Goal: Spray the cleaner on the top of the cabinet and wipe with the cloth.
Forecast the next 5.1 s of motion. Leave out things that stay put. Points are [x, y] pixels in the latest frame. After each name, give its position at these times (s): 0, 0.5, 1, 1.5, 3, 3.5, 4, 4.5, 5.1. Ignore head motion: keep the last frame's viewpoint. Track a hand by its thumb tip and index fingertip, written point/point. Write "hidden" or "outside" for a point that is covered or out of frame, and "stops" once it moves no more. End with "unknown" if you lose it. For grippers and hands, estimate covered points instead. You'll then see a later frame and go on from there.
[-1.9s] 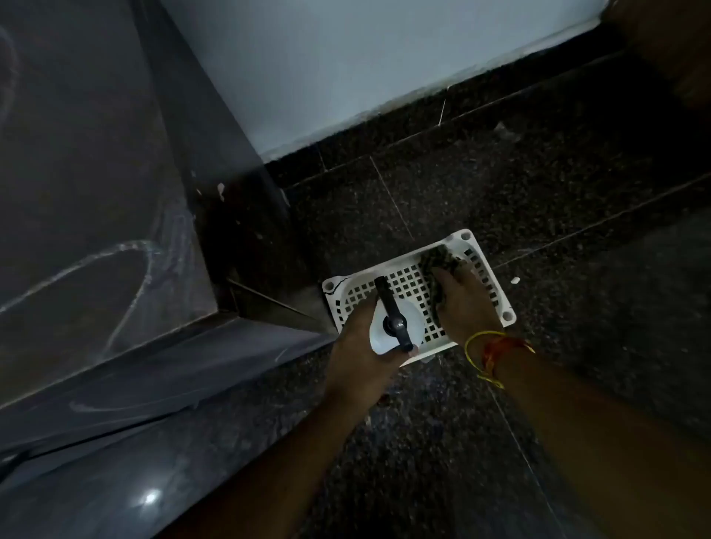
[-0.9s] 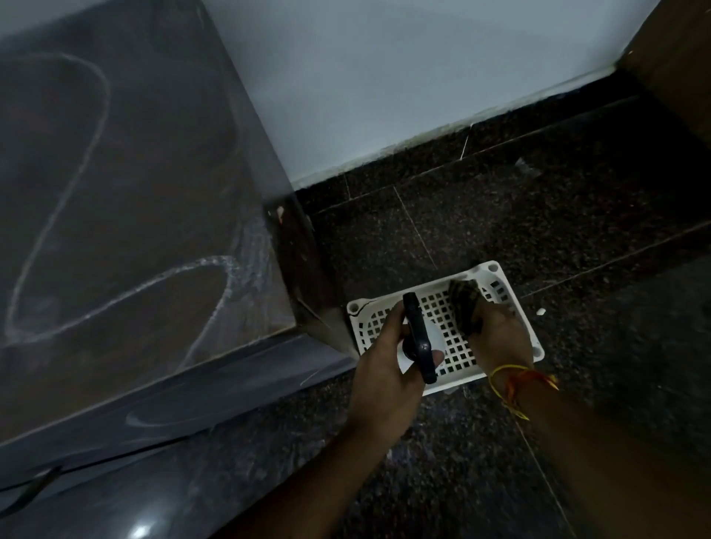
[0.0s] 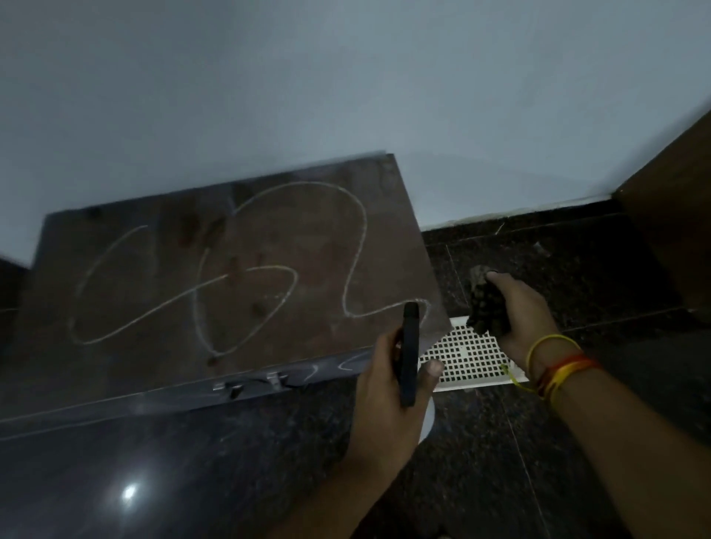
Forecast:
white spray bottle with black nozzle: [416, 389] [161, 405] outside outside [117, 479] [167, 405] [228, 501] outside outside
dark checkered cloth: [485, 301] [346, 263] [189, 283] [155, 299] [341, 302] [400, 282] [442, 300] [414, 311] [247, 301]
left hand: [444, 361]/[425, 332] [173, 304]/[179, 301] outside outside [150, 333]/[161, 378] [213, 249]/[211, 289] [304, 356]/[277, 411] [208, 418]/[194, 451] [7, 449]/[19, 483]
right hand: [488, 276]/[478, 286] [358, 251]/[338, 213] [176, 278]/[186, 244] [135, 298]/[161, 252] [329, 298]/[356, 265] [389, 285]/[414, 251] [434, 298]/[464, 266] [402, 309]/[430, 274] [238, 298]/[263, 262]

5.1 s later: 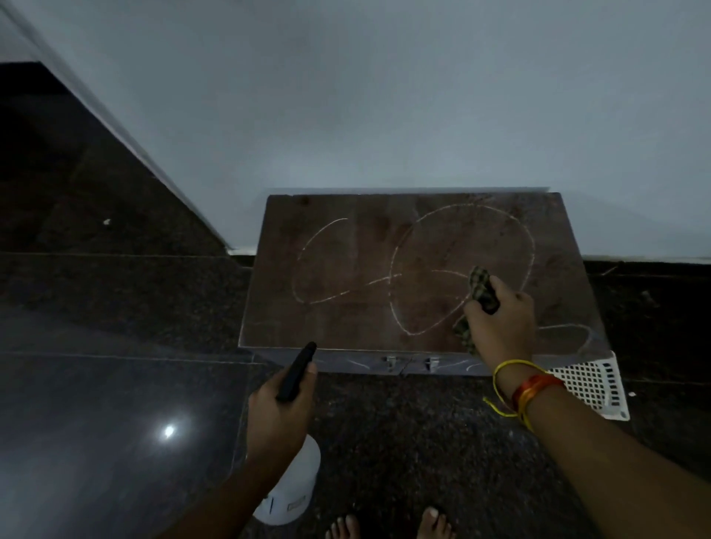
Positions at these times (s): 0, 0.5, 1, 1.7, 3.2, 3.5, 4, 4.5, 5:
white spray bottle with black nozzle: [292, 460] [253, 416] [242, 440] [380, 386] [273, 418] [239, 372] [215, 338] [192, 301] [192, 295]
dark checkered cloth: [477, 301] [407, 286] [399, 295] [508, 294] [403, 290] [336, 280] [292, 268] [280, 268] [274, 240]
left hand: [311, 369]/[310, 395] [253, 317]/[261, 342] [243, 346]/[253, 367] [394, 286]/[399, 317] [277, 344]/[282, 363] [238, 299]/[248, 320] [224, 266]/[230, 292] [201, 230]/[210, 257] [199, 231]/[204, 255]
right hand: [477, 298]/[490, 274] [405, 285]/[425, 254] [396, 293]/[416, 263] [505, 297]/[533, 269] [403, 297]/[415, 268] [336, 287]/[345, 258] [277, 292]/[287, 272] [267, 299]/[279, 273] [264, 272]/[274, 244]

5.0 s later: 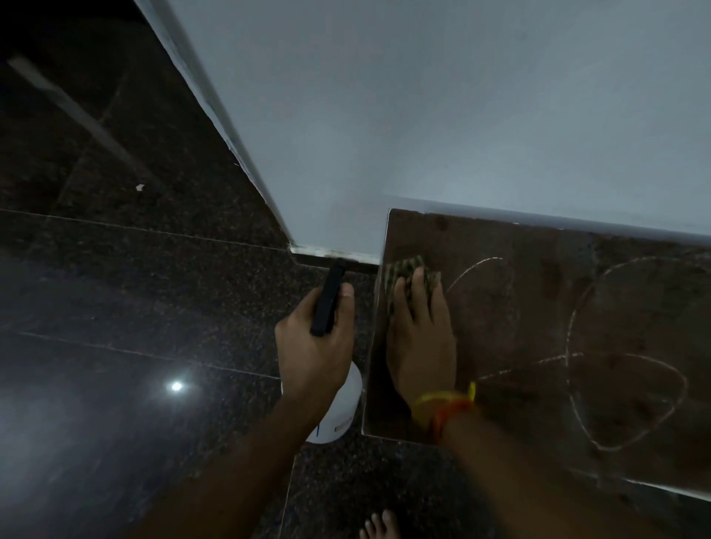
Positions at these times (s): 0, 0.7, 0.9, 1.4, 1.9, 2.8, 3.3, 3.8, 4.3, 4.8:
white spray bottle with black nozzle: [337, 389] [339, 360] [341, 356] [343, 370] [357, 408] [405, 487] [461, 475] [455, 443] [461, 408] [451, 382]
dark checkered cloth: [408, 280] [408, 256] [400, 269] [454, 243] [388, 364] [500, 370] [502, 341] [507, 308] [502, 298] [499, 282]
left hand: [346, 287]/[345, 320] [345, 264]/[348, 294] [349, 262]/[352, 289] [346, 273]/[351, 299] [353, 306]/[356, 336] [399, 355]/[407, 393] [459, 332]/[467, 364] [457, 303]/[465, 338] [466, 272]/[473, 308] [454, 254]/[460, 287]
right hand: [393, 324]/[405, 284] [389, 297]/[402, 258] [377, 305]/[391, 274] [440, 276]/[451, 243] [375, 415]/[381, 372] [483, 422]/[500, 375] [487, 382]/[497, 341] [490, 342]/[499, 309] [483, 331]/[493, 296] [482, 316]/[492, 281]

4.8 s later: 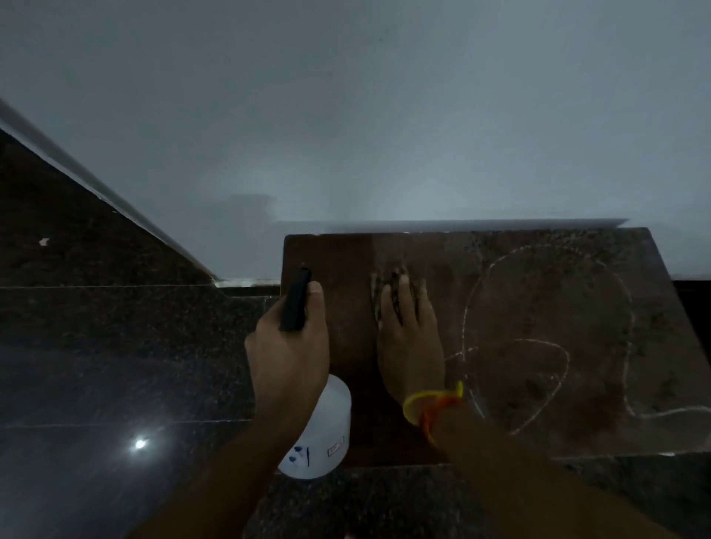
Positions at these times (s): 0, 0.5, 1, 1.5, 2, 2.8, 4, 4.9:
white spray bottle with black nozzle: [320, 411] [334, 408] [358, 411] [399, 422] [412, 459] [462, 529] outside [530, 503]
dark checkered cloth: [396, 292] [385, 243] [414, 241] [450, 320] [453, 377] [513, 373] [550, 383] [530, 347]
left hand: [313, 281]/[323, 312] [331, 283]/[340, 316] [353, 281]/[362, 315] [384, 289]/[398, 319] [395, 315]/[409, 349] [449, 366]/[460, 401] [559, 382]/[573, 420] [517, 354]/[528, 386]
right hand: [384, 328]/[389, 292] [382, 275]/[386, 242] [416, 274]/[417, 240] [437, 361]/[442, 320] [445, 427]/[446, 382] [508, 417]/[512, 374] [546, 434]/[547, 385] [521, 392]/[525, 350]

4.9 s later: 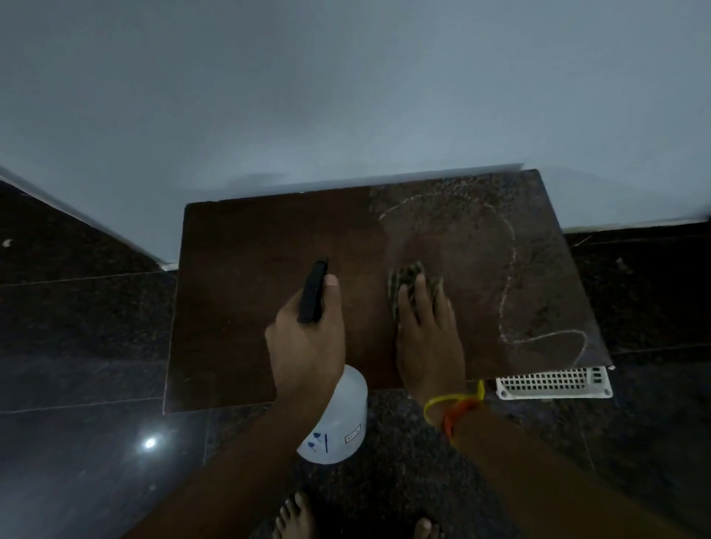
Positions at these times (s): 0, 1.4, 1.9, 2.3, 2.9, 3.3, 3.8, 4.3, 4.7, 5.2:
white spray bottle with black nozzle: [336, 400] [322, 321] [323, 325] [332, 329] [366, 339] [367, 353] [376, 374] [398, 398] [424, 408] [460, 417]
dark checkered cloth: [412, 287] [380, 194] [377, 198] [437, 179] [432, 220] [430, 221] [426, 254] [473, 294] [449, 307] [486, 308]
left hand: [334, 274]/[345, 302] [320, 208]/[328, 234] [319, 209]/[328, 237] [328, 213]/[338, 240] [358, 219]/[370, 248] [359, 229]/[370, 260] [371, 245]/[381, 276] [399, 259]/[407, 293] [426, 264]/[436, 299] [462, 270]/[472, 308]
right hand: [404, 329]/[408, 290] [372, 226]/[376, 191] [369, 229]/[373, 195] [424, 207]/[432, 176] [424, 255]/[425, 228] [421, 255]/[424, 222] [418, 289]/[420, 259] [464, 331]/[465, 296] [446, 347]/[444, 309] [485, 354]/[485, 312]

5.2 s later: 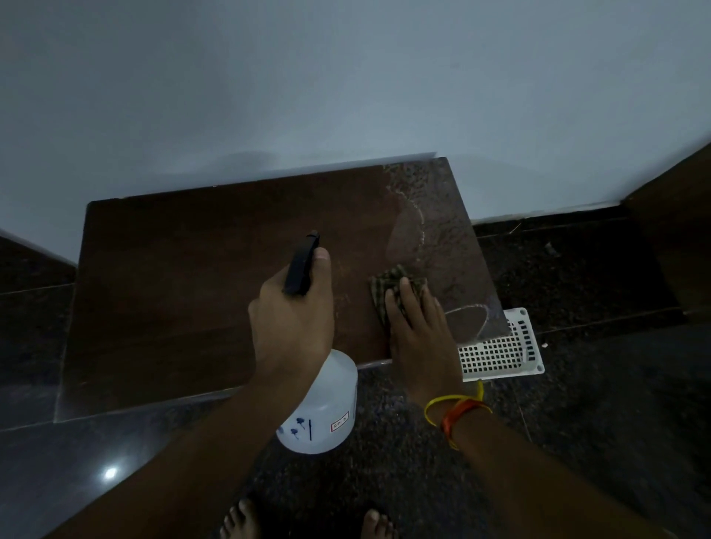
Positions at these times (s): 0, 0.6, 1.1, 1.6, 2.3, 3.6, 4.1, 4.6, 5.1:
white spray bottle with black nozzle: [320, 386] [341, 399] [340, 370] [333, 342] [363, 322] [348, 288] [351, 306] [357, 320] [362, 336]
dark checkered cloth: [396, 290] [459, 284] [462, 266] [452, 250] [451, 186] [410, 172] [439, 219] [411, 211] [442, 236]
left hand: [324, 244]/[331, 278] [333, 258]/[347, 295] [340, 241]/[351, 277] [334, 220]/[345, 253] [354, 206]/[364, 240] [339, 179]/[349, 208] [345, 188]/[356, 220] [356, 202]/[366, 234] [351, 218]/[362, 248]
right hand: [397, 335]/[394, 294] [451, 317]/[453, 285] [452, 297]/[457, 269] [437, 278]/[446, 252] [440, 211]/[445, 185] [400, 205]/[401, 170] [430, 252]/[431, 224] [407, 246]/[404, 211] [432, 269]/[433, 241]

